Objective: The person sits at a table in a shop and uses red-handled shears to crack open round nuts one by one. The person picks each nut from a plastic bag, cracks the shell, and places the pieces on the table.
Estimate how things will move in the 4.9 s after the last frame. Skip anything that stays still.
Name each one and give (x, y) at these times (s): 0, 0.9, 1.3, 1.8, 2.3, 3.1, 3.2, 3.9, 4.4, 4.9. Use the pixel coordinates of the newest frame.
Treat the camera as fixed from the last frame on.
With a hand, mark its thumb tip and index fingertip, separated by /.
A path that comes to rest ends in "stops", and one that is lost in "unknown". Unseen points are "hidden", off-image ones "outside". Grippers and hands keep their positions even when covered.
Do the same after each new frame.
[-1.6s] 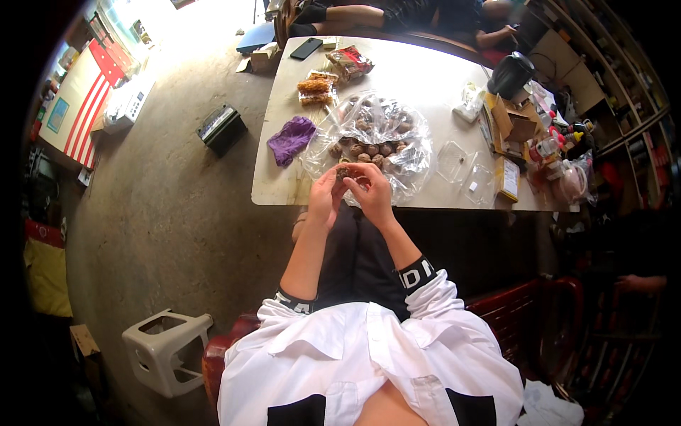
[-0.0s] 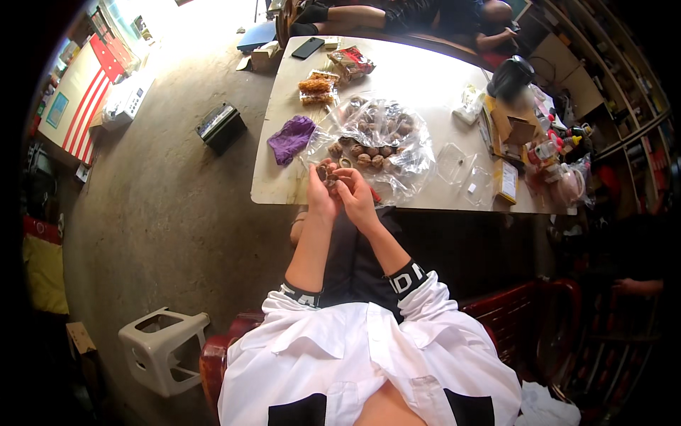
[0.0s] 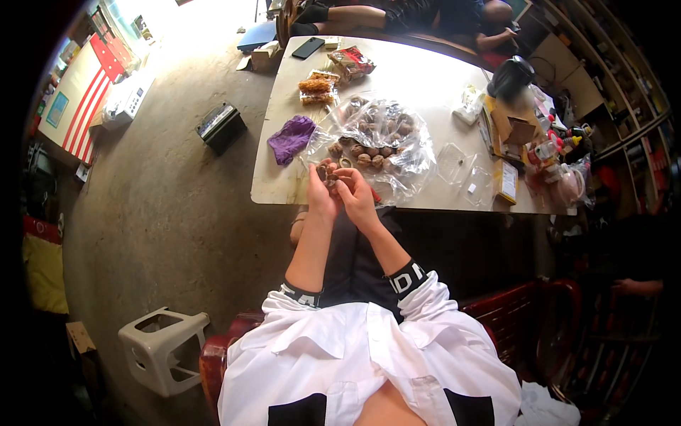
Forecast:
cracked brown walnut: (329, 176) (335, 172) (334, 162) (341, 169) (347, 167) (348, 166) (347, 167) (346, 168) (343, 169) (338, 169)
small walnut pieces: hidden hidden hidden hidden hidden hidden hidden hidden (360, 178) (373, 176)
left hand: (310, 165)/(327, 161) (312, 162)/(328, 160) (331, 154)/(332, 149) (336, 165)/(337, 157) (343, 168)/(347, 160) (341, 170)/(346, 161) (343, 170)/(347, 162) (334, 167)/(342, 160) (332, 167)/(339, 160) (329, 169)/(337, 164)
right hand: (337, 183)/(337, 172) (347, 177)/(346, 173) (340, 162)/(341, 161) (344, 164)/(344, 169) (344, 164)/(351, 165) (347, 171)/(352, 167) (349, 171)/(353, 166) (359, 169)/(352, 161) (358, 169)/(351, 164) (369, 167)/(368, 165)

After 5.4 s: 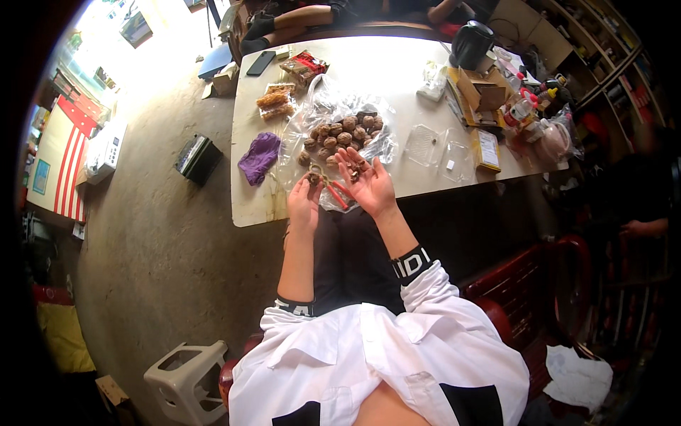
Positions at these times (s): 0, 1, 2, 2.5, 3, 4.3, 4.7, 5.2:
cracked brown walnut: (313, 179) (315, 180) (331, 186) (316, 185) (300, 182) (321, 177) stops
small walnut pieces: (356, 170) (356, 172) (348, 171) (348, 176) (414, 159) (419, 142) stops
left hand: (305, 181)/(310, 173) (306, 182)/(311, 176) (345, 180)/(339, 178) (329, 174)/(327, 176) (311, 177)/(307, 177) (324, 189)/(323, 170) (326, 184)/(320, 170) (328, 181)/(318, 174)
right hand: (375, 155)/(349, 149) (366, 161)/(352, 148) (356, 168)/(343, 150) (351, 173)/(342, 153) (418, 146)/(412, 141) (326, 172)/(326, 173) (331, 173)/(330, 171) (328, 171)/(330, 167)

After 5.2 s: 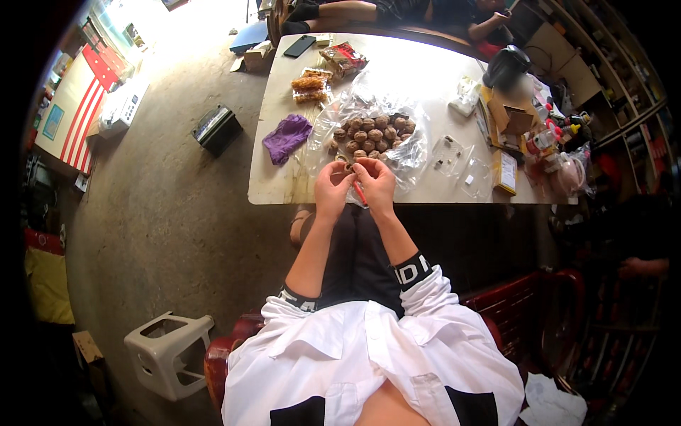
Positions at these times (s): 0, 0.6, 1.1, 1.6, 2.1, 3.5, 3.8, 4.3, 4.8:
cracked brown walnut: (349, 167) (349, 167) (344, 165) (347, 165) (350, 164) (346, 168) (344, 167) (335, 174) (349, 179)
right hand: (356, 164)/(358, 161) (354, 163)/(355, 158) (349, 168)/(350, 160) (369, 155)/(363, 155) (364, 158)/(360, 157) (364, 166)/(357, 158) (366, 163)/(358, 159) (370, 162)/(357, 160) (373, 159)/(357, 154)

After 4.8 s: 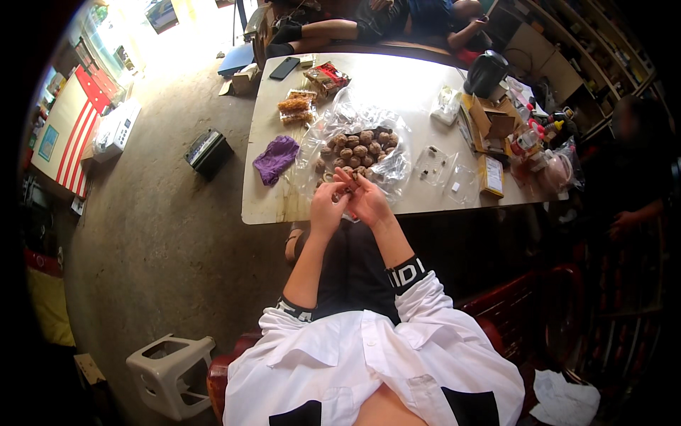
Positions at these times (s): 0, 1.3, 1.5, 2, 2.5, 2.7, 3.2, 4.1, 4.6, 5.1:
cracked brown walnut: (337, 195) (336, 187) (343, 185) (332, 189) (331, 185) (313, 191) hidden hidden hidden hidden
whole brown walnut: (320, 165) (320, 165) (320, 165) (320, 165) (320, 165) (320, 165) (320, 165) (317, 192) (323, 181) (319, 176)
left hand: (348, 196)/(344, 187) (332, 185)/(334, 182) (338, 185)/(338, 180) (327, 183)/(329, 181) (329, 184)/(330, 180) (320, 187)/(320, 187) (319, 184)/(318, 186) (325, 197)/(319, 182) (330, 187)/(321, 176) (329, 183)/(316, 169)
right hand: (359, 174)/(343, 170) (352, 178)/(345, 182) (351, 179)/(346, 180) (353, 180)/(344, 177) (379, 180)/(368, 176) (426, 168)/(419, 162) (438, 154)/(439, 154) (344, 206)/(349, 198) (346, 200)/(340, 201) (344, 214)/(338, 206)

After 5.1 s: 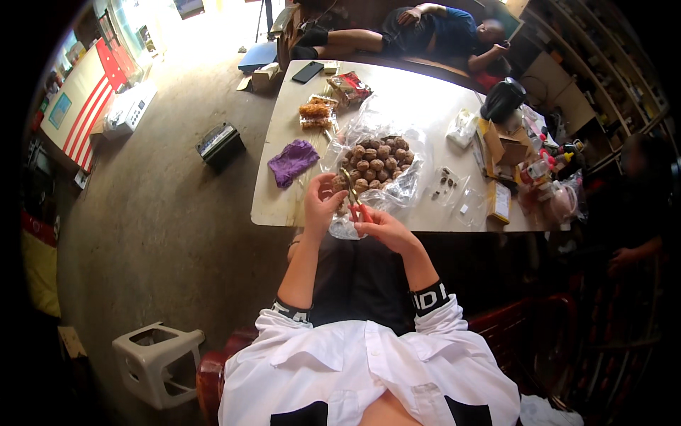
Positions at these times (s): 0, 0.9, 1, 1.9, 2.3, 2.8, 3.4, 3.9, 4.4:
red-handled nutcracker shears: (354, 198) (362, 204) (360, 204) (340, 183) (337, 192) (339, 200) (348, 203) (331, 200) (335, 209)
whole brown walnut: (338, 184) (349, 185) (346, 185) (314, 168) (316, 169) (323, 173) (340, 175) (321, 175) (329, 185)
left hand: (347, 192)/(336, 176) (355, 191)/(355, 173) (353, 191)/(353, 174) (321, 164)/(322, 152) (312, 163)/(325, 157) (318, 168)/(331, 161) (325, 169)/(342, 160) (312, 170)/(324, 163) (315, 177)/(329, 174)
right hand: (358, 225)/(352, 216) (364, 232)/(346, 222) (363, 232)/(345, 222) (353, 219)/(333, 208) (346, 228)/(327, 222) (350, 234)/(327, 229) (357, 240)/(329, 236) (344, 228)/(321, 220) (335, 228)/(324, 238)

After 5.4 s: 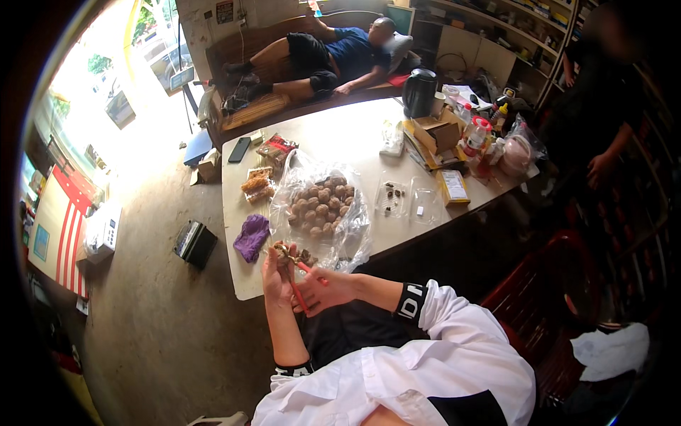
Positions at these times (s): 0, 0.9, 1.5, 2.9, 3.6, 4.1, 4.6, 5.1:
red-handled nutcracker shears: (296, 272) (299, 261) (300, 260) (314, 254) (307, 261) stops
whole brown walnut: (282, 255) (288, 245) (286, 243) (302, 245) (293, 245) stops
left hand: (269, 249)/(280, 246) (270, 244)/(285, 235) (306, 248)/(314, 242) (301, 248)/(300, 240) (295, 249)/(297, 239) stops
right hand: (305, 277)/(295, 297) (309, 277)/(300, 287) (306, 284)/(304, 250) (318, 268)/(315, 269) (319, 268)/(317, 269) (318, 269)/(318, 268) (318, 269)/(315, 269) (321, 270)/(311, 269)

